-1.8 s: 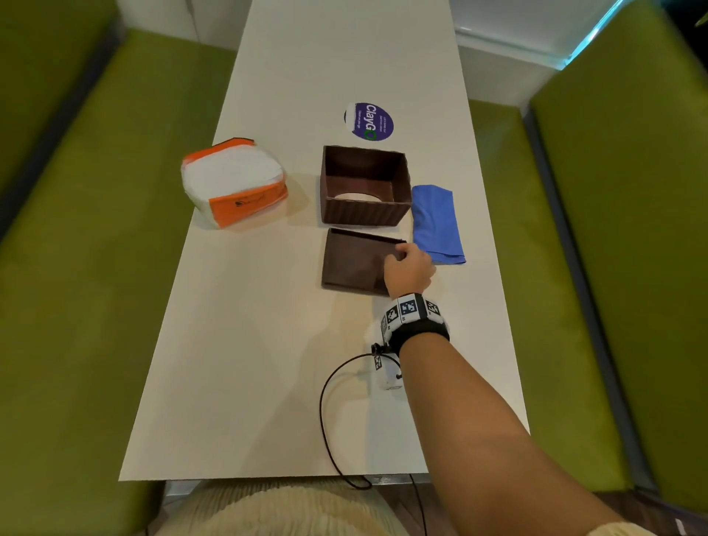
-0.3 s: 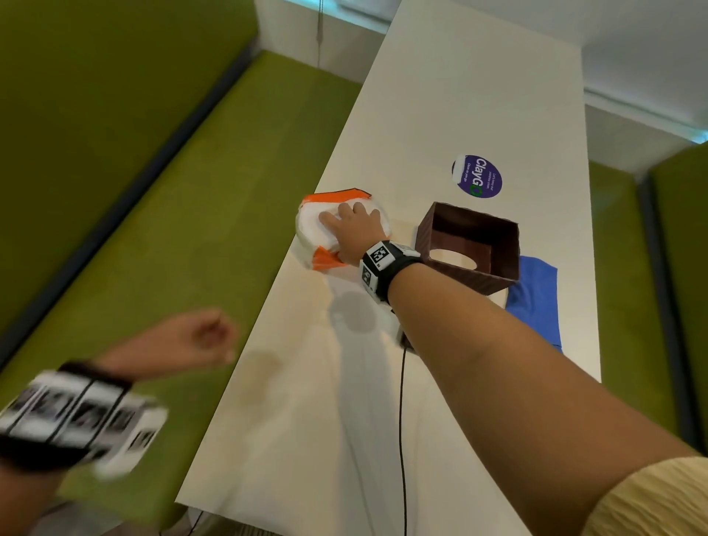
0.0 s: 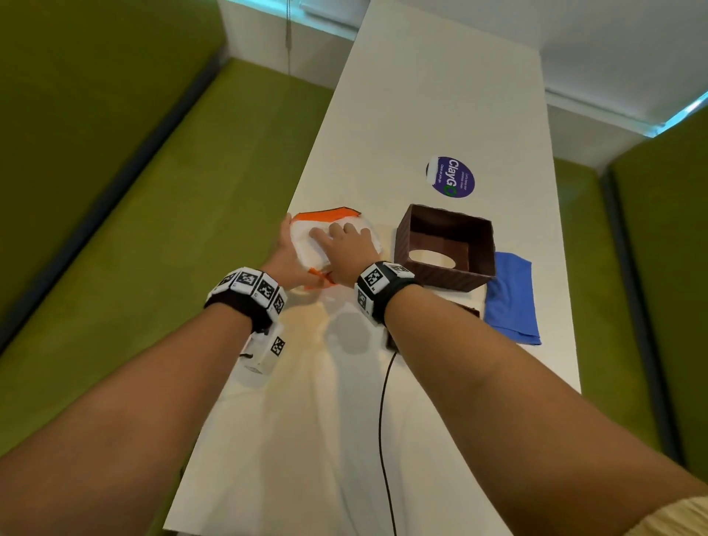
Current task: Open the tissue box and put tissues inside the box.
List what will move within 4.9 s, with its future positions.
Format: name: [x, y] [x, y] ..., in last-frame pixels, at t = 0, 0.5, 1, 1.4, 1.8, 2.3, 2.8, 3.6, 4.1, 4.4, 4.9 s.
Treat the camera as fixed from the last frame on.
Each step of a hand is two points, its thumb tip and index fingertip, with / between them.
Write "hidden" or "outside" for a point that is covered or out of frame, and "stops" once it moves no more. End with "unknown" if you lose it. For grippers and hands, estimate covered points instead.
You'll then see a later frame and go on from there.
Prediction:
stack of white tissues: [326, 238] [322, 238] [372, 203] [419, 225] [425, 269] [423, 254] [444, 272] [459, 233] [443, 239] hidden hidden
orange plastic tissue wrapper: [329, 221] [340, 270] [350, 270] [343, 250] stops
left hand: [329, 284]/[282, 215] [329, 273]/[296, 221] [372, 229]/[321, 192] [408, 238]/[410, 230] [425, 288]/[420, 262] [407, 240]/[430, 225] [411, 246]/[423, 237] [430, 225]/[415, 199] [420, 248]/[413, 200] unknown
right hand: [324, 270]/[316, 232] [329, 250]/[334, 227] [388, 201]/[390, 183] [428, 245]/[432, 218] [449, 267]/[438, 260] [420, 304]/[459, 259] [462, 289]/[472, 259] [486, 245]/[501, 227] [473, 252]/[484, 225] unknown

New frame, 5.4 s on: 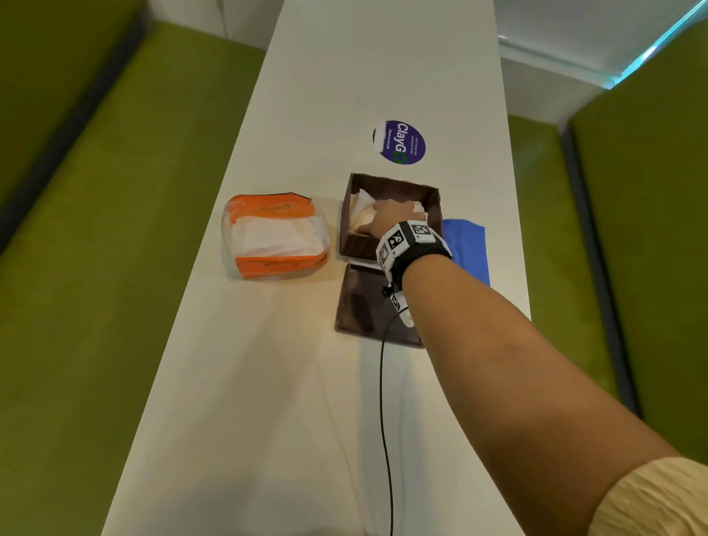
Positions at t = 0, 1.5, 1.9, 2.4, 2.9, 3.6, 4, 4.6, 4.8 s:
stack of white tissues: [277, 235] hidden [269, 230] [284, 192] [361, 174] [384, 207] [367, 211] [372, 215] [358, 216]

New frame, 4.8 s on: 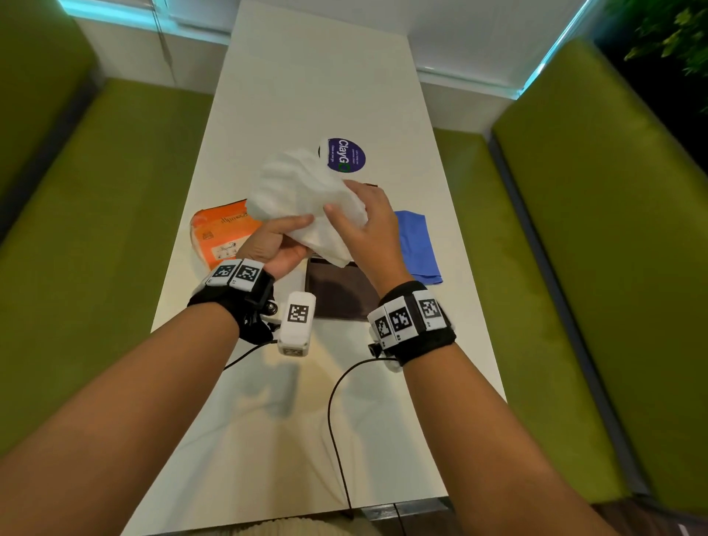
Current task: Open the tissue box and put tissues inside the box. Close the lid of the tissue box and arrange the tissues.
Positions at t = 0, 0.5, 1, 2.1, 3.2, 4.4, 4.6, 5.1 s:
stack of white tissues: [304, 201] [308, 207] [347, 205] hidden hidden [332, 205] stops
left hand: [321, 216]/[315, 198] [314, 208]/[312, 199] [322, 197]/[304, 184] unknown
right hand: [329, 204]/[341, 182] [332, 215]/[362, 195] [373, 199]/[392, 185] unknown

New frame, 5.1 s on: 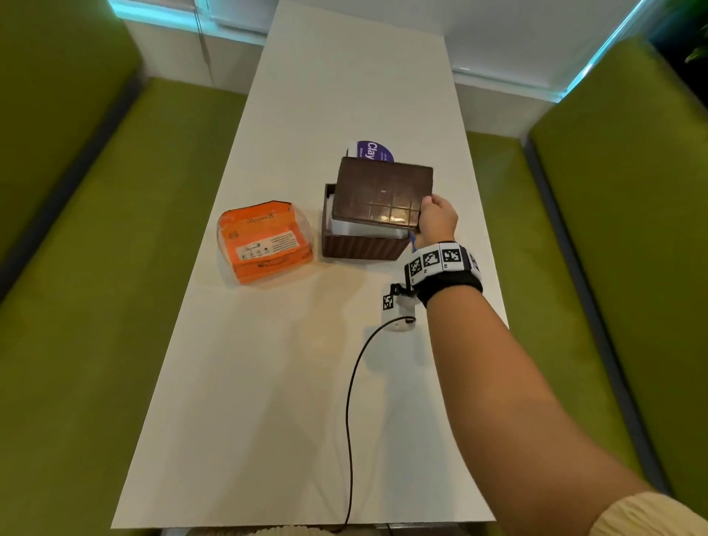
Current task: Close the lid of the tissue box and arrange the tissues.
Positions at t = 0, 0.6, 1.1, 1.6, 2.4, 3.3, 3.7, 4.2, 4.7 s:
brown woven tissue box: [363, 234] [363, 234] [366, 235] [364, 239] [367, 238] [367, 238] [370, 239] [376, 204] [371, 223]
flat brown box lid: hidden hidden [366, 206] [365, 209] [366, 209] [371, 210] [371, 216] [374, 237] hidden
stack of white tissues: [360, 228] hidden hidden hidden hidden hidden hidden [398, 142] [386, 190]

